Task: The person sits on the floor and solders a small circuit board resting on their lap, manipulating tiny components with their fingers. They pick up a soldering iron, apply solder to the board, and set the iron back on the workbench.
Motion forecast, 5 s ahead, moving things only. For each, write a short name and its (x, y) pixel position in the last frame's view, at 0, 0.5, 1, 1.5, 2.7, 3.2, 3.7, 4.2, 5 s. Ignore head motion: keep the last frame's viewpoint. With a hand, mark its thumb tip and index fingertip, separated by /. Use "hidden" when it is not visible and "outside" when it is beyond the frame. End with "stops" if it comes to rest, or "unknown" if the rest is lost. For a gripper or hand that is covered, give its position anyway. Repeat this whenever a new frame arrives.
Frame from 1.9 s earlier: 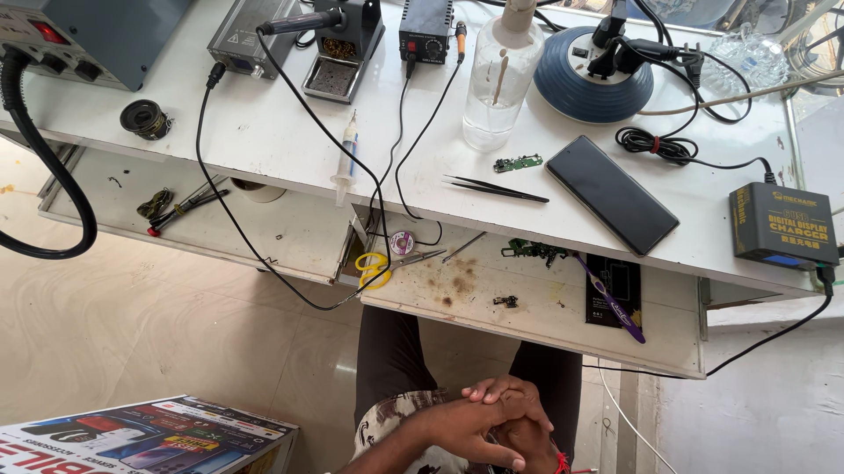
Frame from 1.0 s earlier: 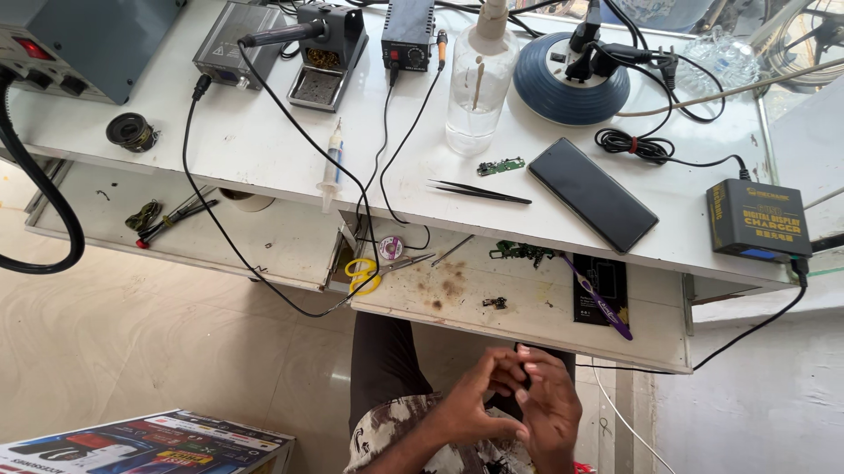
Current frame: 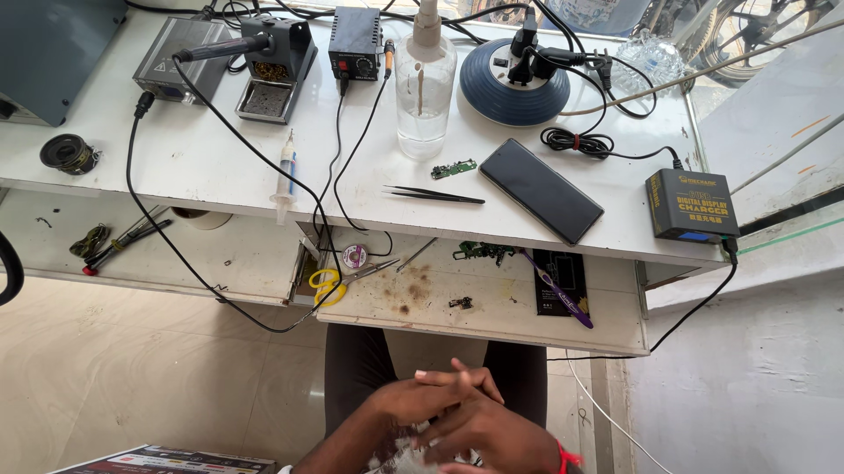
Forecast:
left hand: (472, 378)/(495, 402) (483, 376)/(467, 382) (479, 389)/(465, 372) (498, 406)/(469, 332) (502, 414)/(528, 384) (453, 471)/(503, 433) (427, 464)/(506, 446) (491, 445)/(512, 408) (509, 449)/(523, 426)
right hand: (449, 466)/(439, 454) (463, 473)/(421, 448) (449, 429)/(436, 389) (434, 419)/(429, 372) (453, 389)/(453, 348) (438, 409)/(451, 395) (438, 396)/(440, 392) (467, 396)/(440, 382) (494, 377)/(449, 365)

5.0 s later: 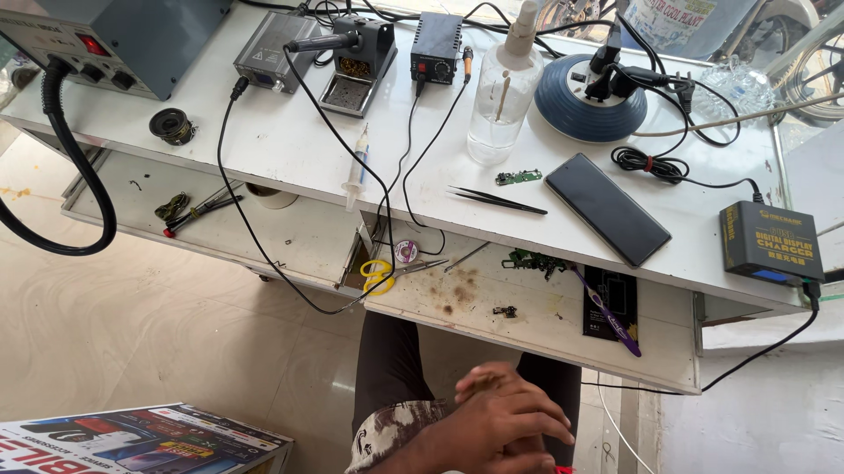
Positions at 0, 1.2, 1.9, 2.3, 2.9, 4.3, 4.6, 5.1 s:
left hand: (544, 465)/(561, 443) outside outside/(571, 446) (530, 460)/(540, 440) (421, 348)/(441, 337) (425, 344)/(438, 330) (450, 359)/(452, 343) (528, 430)/(519, 390)
right hand: (536, 390)/(488, 371) (576, 384)/(535, 432) (575, 459)/(542, 454) (452, 457)/(451, 438) (567, 366)/(559, 356) (594, 454)/(633, 408) (580, 449)/(619, 405) (542, 431)/(568, 408)

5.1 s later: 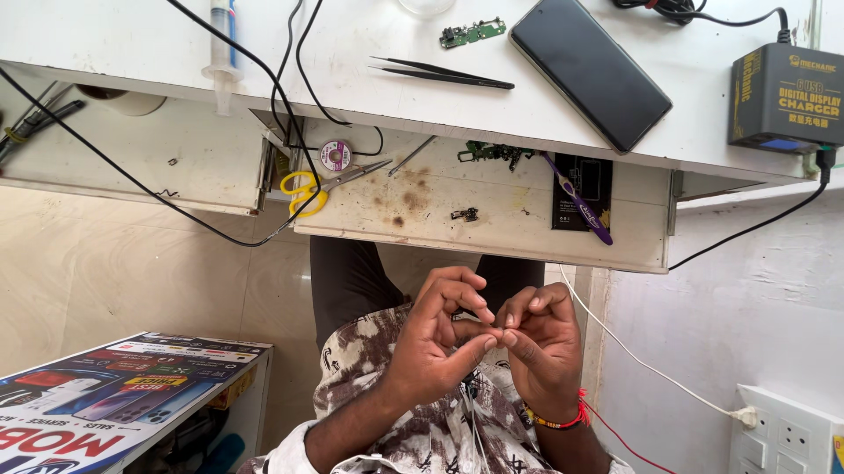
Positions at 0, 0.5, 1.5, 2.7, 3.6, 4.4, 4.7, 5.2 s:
left hand: (493, 338)/(481, 301) (495, 338)/(496, 322) (484, 360)/(491, 351) (495, 357)/(499, 345) (496, 363)/(501, 347) (497, 369)/(500, 352) (496, 365)/(498, 352) (490, 361)/(493, 349)
right hand: (507, 336)/(534, 308) (510, 338)/(503, 327) (499, 357)/(496, 351) (500, 355)/(502, 360) (501, 356)/(504, 362) (503, 363)/(504, 363) (498, 362)/(500, 364) (492, 358)/(495, 364)

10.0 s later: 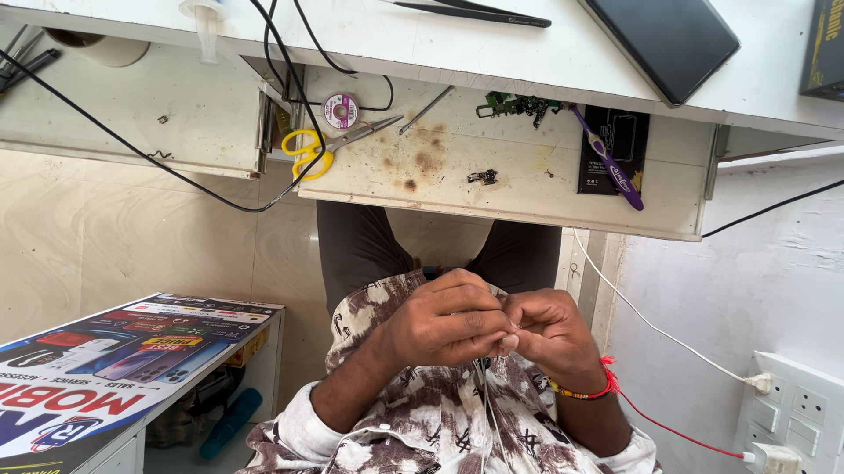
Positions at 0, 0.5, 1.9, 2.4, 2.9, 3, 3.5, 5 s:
left hand: (512, 345)/(510, 327) (500, 340)/(500, 330) (514, 357)/(514, 330) (510, 351)/(519, 332) (519, 354)/(523, 330) (522, 354)/(524, 330) (525, 356)/(522, 335) (517, 365)/(525, 341)
right hand: (505, 337)/(511, 342) (512, 335)/(514, 342) (511, 339)/(513, 344) (515, 345)/(514, 349) (518, 339)/(516, 345) (518, 338)/(518, 345) (516, 345)/(519, 350) (520, 352)/(529, 356)

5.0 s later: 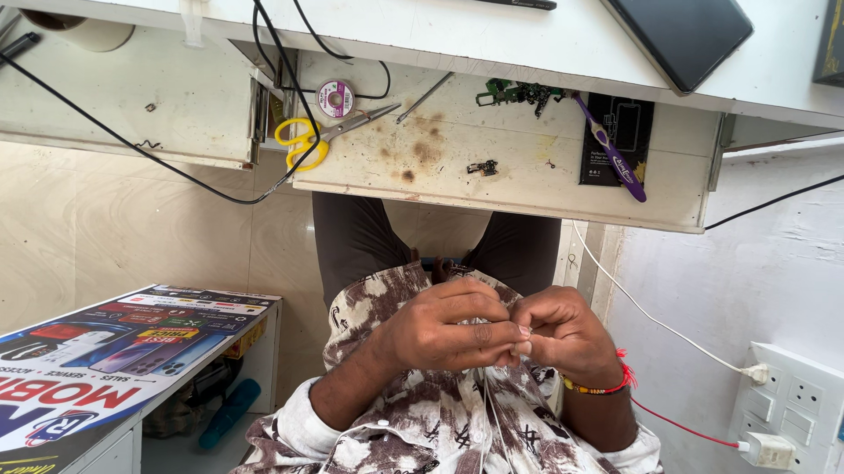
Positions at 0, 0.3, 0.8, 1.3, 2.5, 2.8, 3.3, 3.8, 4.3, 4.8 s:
left hand: (515, 359)/(524, 335) (514, 350)/(515, 334) (512, 359)/(515, 338) (518, 353)/(523, 340) (513, 350)/(521, 341) (522, 358)/(523, 347) (512, 360)/(519, 344) (508, 362)/(514, 346) (486, 339)/(491, 330) (501, 346)/(509, 328)
right hand: (518, 345)/(527, 349) (509, 350)/(521, 350) (511, 346)/(520, 351) (518, 352)/(531, 352) (516, 352)/(529, 357) (518, 358)/(531, 355) (518, 361)/(529, 361) (513, 366)/(520, 365) (521, 352)/(525, 358) (518, 350)/(524, 354)

